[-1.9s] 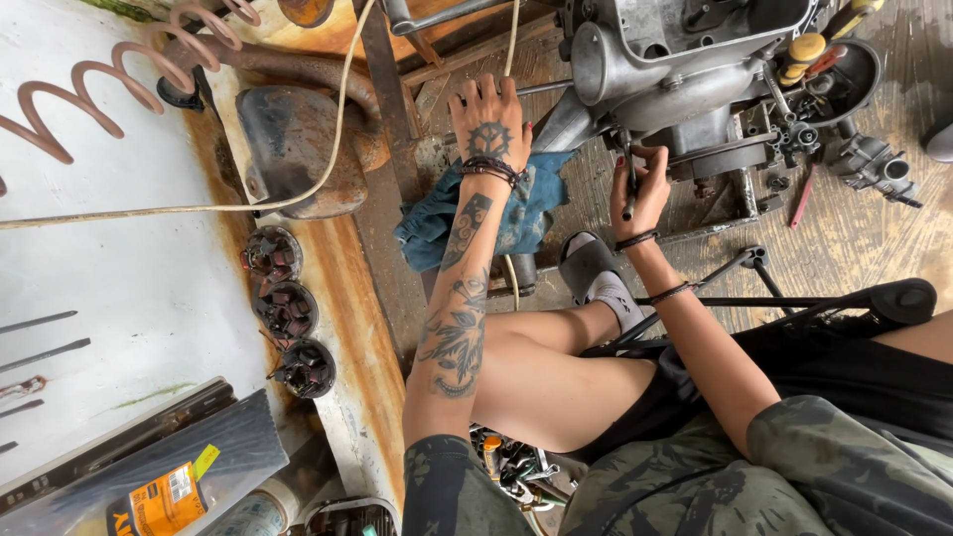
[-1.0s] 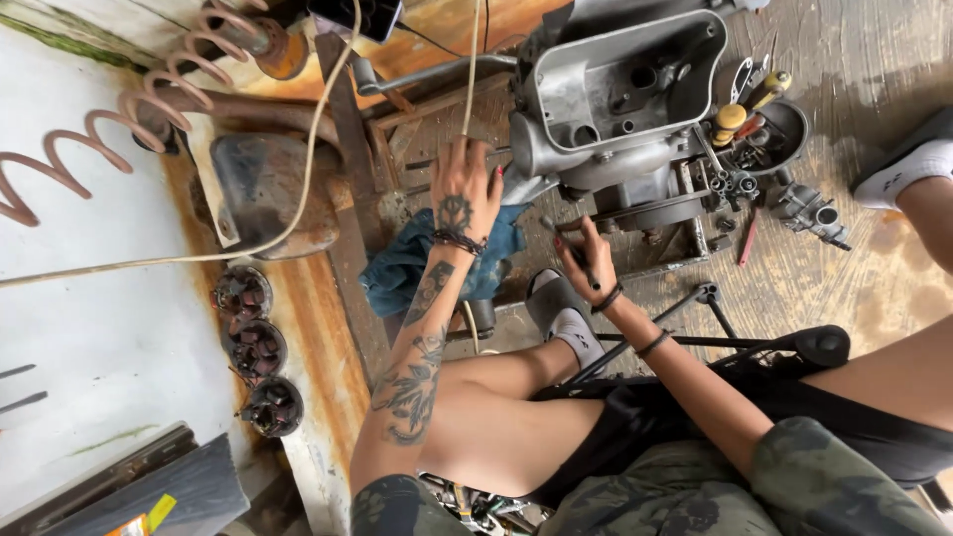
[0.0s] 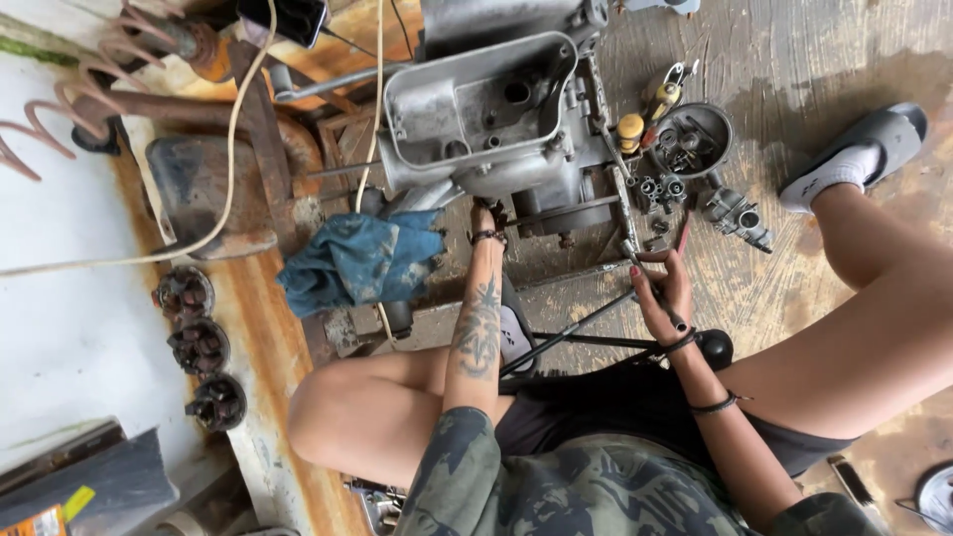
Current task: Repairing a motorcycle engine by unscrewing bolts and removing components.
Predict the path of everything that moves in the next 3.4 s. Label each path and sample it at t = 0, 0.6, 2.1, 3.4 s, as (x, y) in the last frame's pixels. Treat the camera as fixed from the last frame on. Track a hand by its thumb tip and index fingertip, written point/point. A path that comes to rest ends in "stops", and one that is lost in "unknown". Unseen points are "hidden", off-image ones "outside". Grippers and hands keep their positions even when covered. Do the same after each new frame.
black Y-shaped socket wrench: (657, 292) (624, 273) (596, 301) (575, 323)
left hand: (473, 183)/(487, 182) (484, 194)/(491, 191) (496, 476)/(488, 460) outside
right hand: (637, 268)/(642, 258) (609, 262)/(611, 251) (580, 304)/(589, 293) (571, 322)/(575, 290)

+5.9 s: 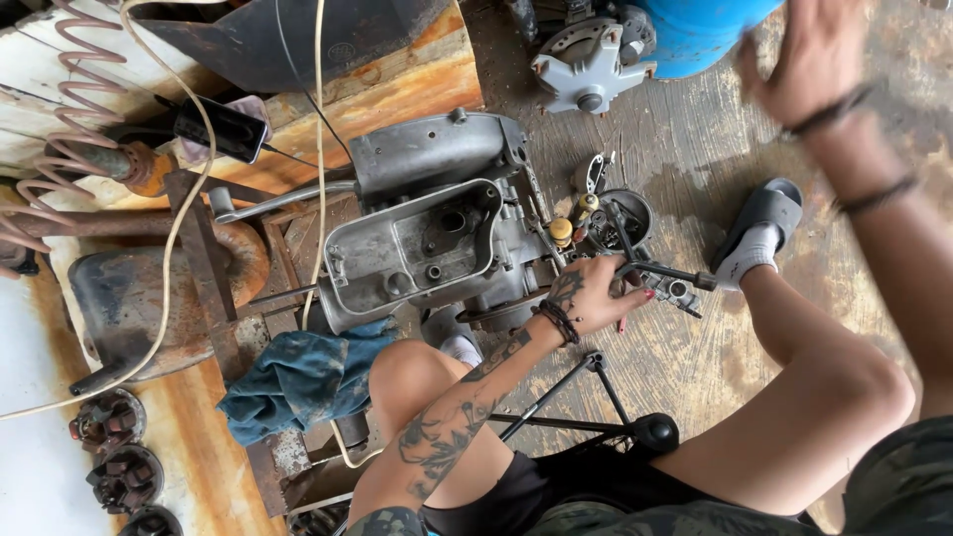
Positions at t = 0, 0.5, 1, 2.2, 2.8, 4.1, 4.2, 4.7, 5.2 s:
black Y-shaped socket wrench: (637, 265) (643, 280) (666, 276) (649, 313) (677, 308) hidden hidden hidden hidden
small grey metal engine part: (605, 297) (605, 297) (605, 297) (605, 297) (607, 295) (620, 299) (624, 300) (660, 277) (637, 264)
left hand: (653, 294)/(630, 290) (651, 305)/(637, 298) (607, 309)/(594, 278) (570, 330)/(565, 292) (576, 332)/(569, 295) (620, 316)/(614, 285) (629, 314)/(626, 288) (648, 285)/(648, 266) (625, 262)/(637, 259)

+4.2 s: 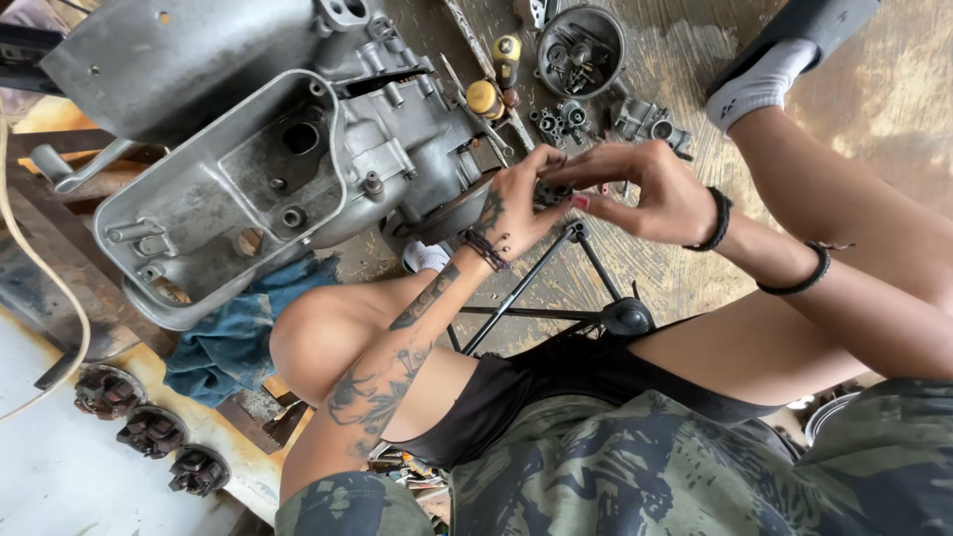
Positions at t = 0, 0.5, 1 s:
small grey metal engine part: (552, 191) (607, 155) (552, 148)
left hand: (575, 195)/(567, 164) (576, 168)/(578, 137) (539, 145)/(560, 132)
right hand: (579, 200)/(552, 178) (613, 138)/(595, 129) (595, 158)/(588, 139)

